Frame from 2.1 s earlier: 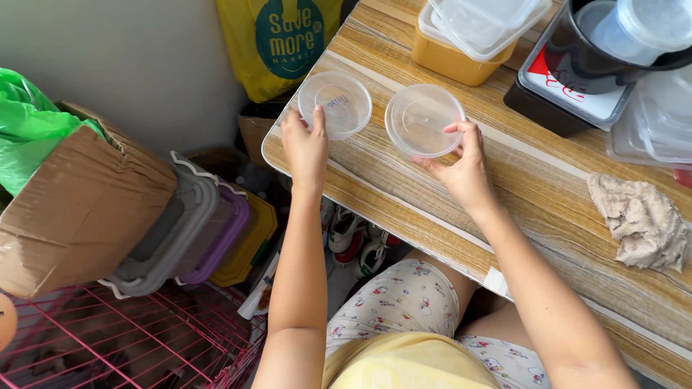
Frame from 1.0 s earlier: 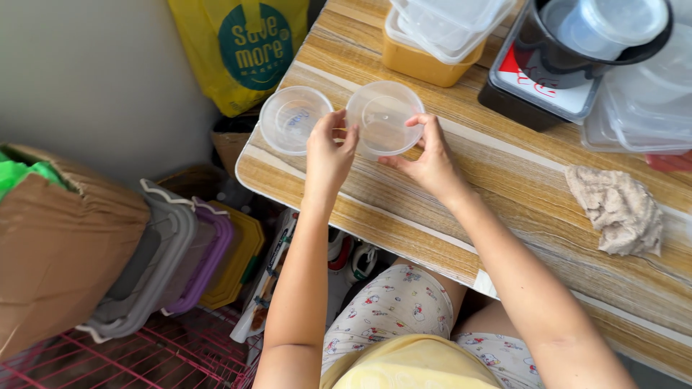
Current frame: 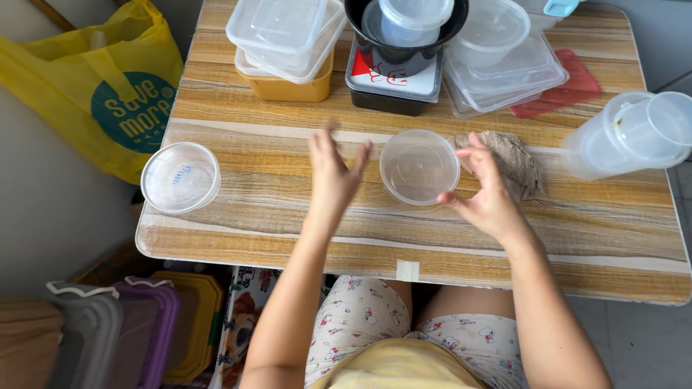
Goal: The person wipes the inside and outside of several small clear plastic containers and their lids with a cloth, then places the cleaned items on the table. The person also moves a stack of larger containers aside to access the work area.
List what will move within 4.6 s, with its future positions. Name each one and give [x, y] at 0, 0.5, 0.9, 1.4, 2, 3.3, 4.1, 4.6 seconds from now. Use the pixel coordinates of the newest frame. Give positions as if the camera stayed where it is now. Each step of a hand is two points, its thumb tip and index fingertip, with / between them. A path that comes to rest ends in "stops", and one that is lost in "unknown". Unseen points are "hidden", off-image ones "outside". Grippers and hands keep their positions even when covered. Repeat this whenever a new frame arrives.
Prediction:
stack of clear rectangular containers: [285, 32] [277, 22] [243, 15] [151, 29] [191, 57] [200, 59] stops
clear rectangular lidded container: hidden hidden hidden [257, 30] [260, 35] [267, 37] [275, 41] [275, 41]
black bowl holding small containers: [405, 27] [405, 27] [405, 27] [405, 27] [405, 27] [405, 27] [412, 15] [380, 5]
left hand: [371, 145]/[337, 119] [286, 72]/[264, 76] [245, 56]/[249, 56] [176, 73]/[168, 76] [228, 103]/[211, 110] [269, 89]/[249, 66] [369, 35]/[362, 23] [342, 29]/[338, 25]
right hand: [435, 196]/[457, 152] [318, 90]/[307, 41] [254, 27]/[252, 10] [298, 89]/[303, 76] [285, 57]/[302, 44] [299, 93]/[295, 65] [423, 41]/outside [451, 1]/outside

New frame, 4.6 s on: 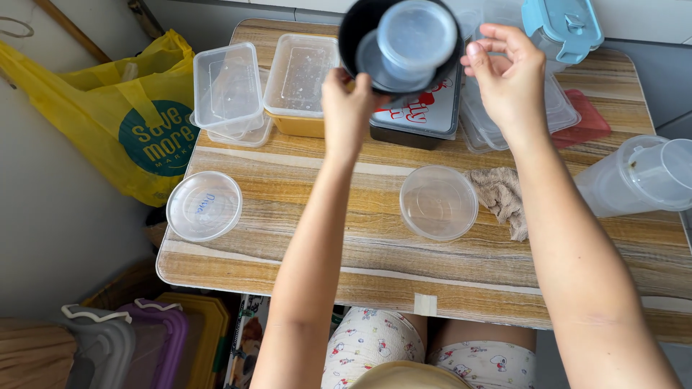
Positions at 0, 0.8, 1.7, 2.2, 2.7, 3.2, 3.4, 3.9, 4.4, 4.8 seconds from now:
black bowl holding small containers: [400, 45] [330, 38] [387, 27] [402, 51] stops
round translucent plastic tub: [503, 67] [503, 67] [569, 48] [591, 72] [625, 72] [543, 80] [535, 75] [532, 79] [552, 104] [552, 104]
clear rectangular lid: [554, 110] [554, 110] [554, 110] [554, 110] [546, 81] [530, 113] [556, 104] [558, 107] [536, 124] [536, 124]
round clear plastic lid: hidden hidden hidden hidden [527, 113] [538, 119] [543, 122] [555, 130] [555, 176] [555, 233]
round clear plastic lid: hidden hidden hidden hidden hidden hidden hidden [582, 131] [593, 185] [595, 253]
left hand: [367, 74]/[362, 68] [309, 58]/[304, 61] [357, 52]/[345, 46] [504, 165]/[518, 103] [489, 102]/[512, 83] [492, 108]/[551, 69] [494, 108]/[544, 66] [492, 115]/[543, 74] [546, 160]/[542, 140] [540, 266]/[534, 253]
right hand: [473, 51]/[481, 31] [435, 135]/[447, 115] [612, 72]/[622, 64] [633, 94]/[647, 85] [663, 103]/[677, 100] [579, 86]/[582, 77] [535, 141]/[531, 131] [591, 144]/[592, 132] [608, 186]/[607, 176] [554, 250]/[553, 248]

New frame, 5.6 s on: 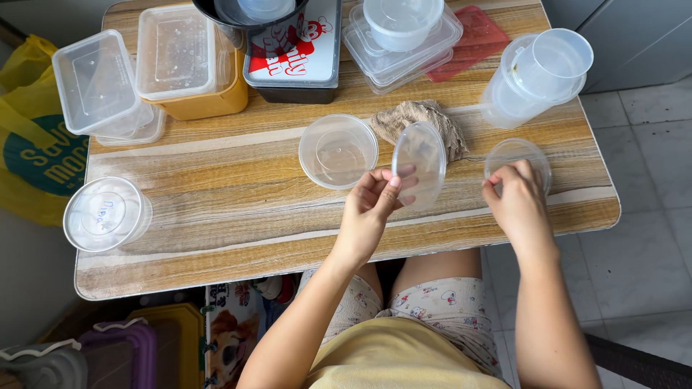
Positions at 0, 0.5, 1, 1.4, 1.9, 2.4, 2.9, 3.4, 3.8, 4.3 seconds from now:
round clear plastic lid: [418, 165] [393, 174] [416, 176] [424, 174] [419, 185] [428, 172] [418, 179] [412, 173] [417, 179] [407, 167]
beige cloth: [419, 121] [418, 130] [431, 158] [418, 161] [439, 150] [423, 171] [423, 143] [436, 145] [427, 147] [426, 187]
left hand: [394, 181]/[399, 180] [358, 180]/[372, 173] [391, 178]/[402, 155] [381, 165]/[413, 142] [386, 171]/[408, 147] [388, 159]/[418, 136] [383, 157]/[410, 135] [373, 154]/[400, 131] [381, 162]/[410, 139] [364, 151]/[387, 125]
right hand: [483, 180]/[494, 176] [422, 138]/[427, 119] [435, 192]/[428, 162] [410, 191]/[410, 168] [429, 177]/[435, 150] [420, 200]/[406, 183] [438, 181]/[422, 157] [445, 171]/[437, 147] [440, 173]/[429, 143] [434, 201]/[415, 194]

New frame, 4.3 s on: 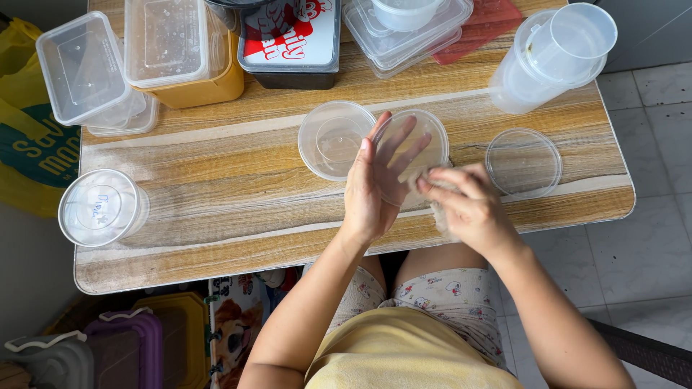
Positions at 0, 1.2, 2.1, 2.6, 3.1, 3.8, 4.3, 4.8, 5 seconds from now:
round clear plastic lid: [409, 159] [445, 161] [417, 176] [422, 177] [424, 167] [421, 172] [404, 159] [412, 165] [427, 171]
beige cloth: [432, 189] [474, 215] [431, 191] [435, 193] [421, 209] [422, 193] [413, 197] [408, 207] [406, 190]
left hand: [363, 142]/[387, 113] [393, 143]/[405, 124] [395, 143]/[435, 125] [404, 144]/[441, 126] [397, 136]/[439, 118] [398, 149]/[435, 124] [364, 144]/[404, 106] [374, 145]/[415, 112] [394, 156]/[435, 122]
right hand: [437, 193]/[417, 187] [486, 179]/[486, 165] [424, 162]/[428, 143] [438, 153]/[443, 142] [409, 186]/[407, 170] [421, 171]/[422, 152] [421, 209]/[409, 197] [427, 215]/[408, 208] [414, 196]/[406, 182]

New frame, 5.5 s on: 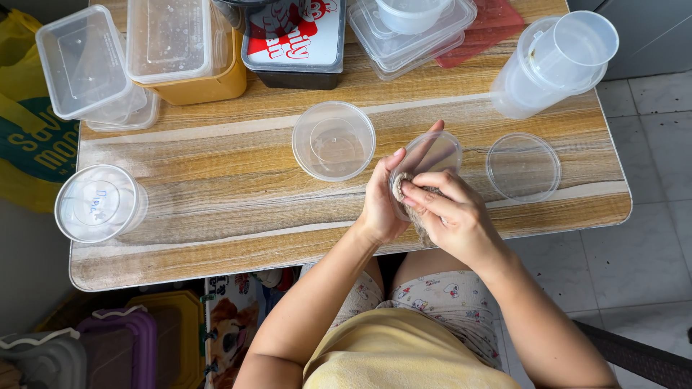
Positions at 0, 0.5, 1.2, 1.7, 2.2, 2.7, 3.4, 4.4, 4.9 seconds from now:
round clear plastic lid: [426, 171] [420, 165] [418, 161] [416, 159] [421, 171] [420, 172] [420, 170] [387, 158] [388, 156]
beige cloth: [407, 194] [409, 211] [421, 198] [403, 204] [436, 144] [454, 168] [448, 154] [461, 187] [451, 161]
left hand: [398, 150]/[440, 124] [392, 145]/[431, 117] [390, 150]/[429, 108] [382, 144]/[418, 107] [394, 147]/[435, 115] [389, 143]/[432, 118] [396, 144]/[434, 116] [329, 142]/[388, 101] [347, 144]/[392, 103]
right hand: [409, 199]/[403, 184] [419, 209]/[403, 206] [423, 204]/[421, 198] [410, 213]/[408, 203] [435, 159]/[435, 142] [454, 153]/[452, 139] [461, 166]/[447, 154] [473, 143]/[473, 134] [486, 147]/[480, 138]

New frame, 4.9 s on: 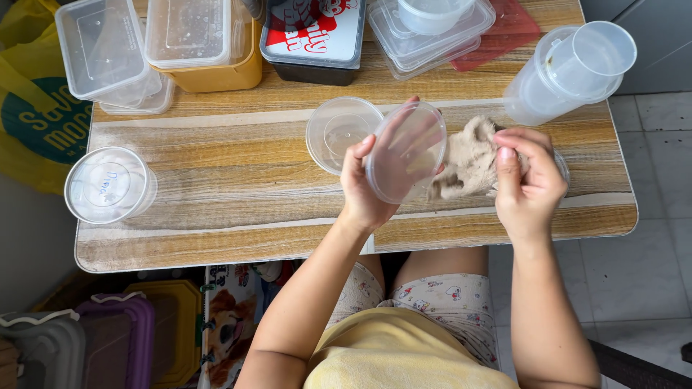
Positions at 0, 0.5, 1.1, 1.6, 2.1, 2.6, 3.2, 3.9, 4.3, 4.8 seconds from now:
small round clear lid: [342, 133] [342, 133] [342, 133] [342, 133] [342, 133] [315, 127] [238, 148] stops
round clear plastic lid: [407, 152] [422, 159] [415, 146] [411, 154] [445, 136] [423, 123] [343, 135] stops
beige cloth: [470, 160] [445, 168] [462, 215] [425, 197] stops
left hand: [368, 138]/[412, 100] [392, 143]/[434, 110] [371, 138]/[416, 91] [360, 139]/[408, 96] [373, 180]/[346, 127] [338, 156]/[306, 126] [283, 162]/[249, 142] [324, 135]/[315, 99] [336, 132]/[320, 96] [319, 122]/[313, 92]
right hand: [504, 148]/[498, 139] [437, 173]/[435, 156] [486, 173]/[478, 170] [452, 165]/[448, 149] [475, 149]/[467, 144] [446, 137]/[437, 133] [372, 125]/[372, 124] [354, 126]/[354, 87] [348, 131]/[353, 93] [356, 120]/[351, 85]

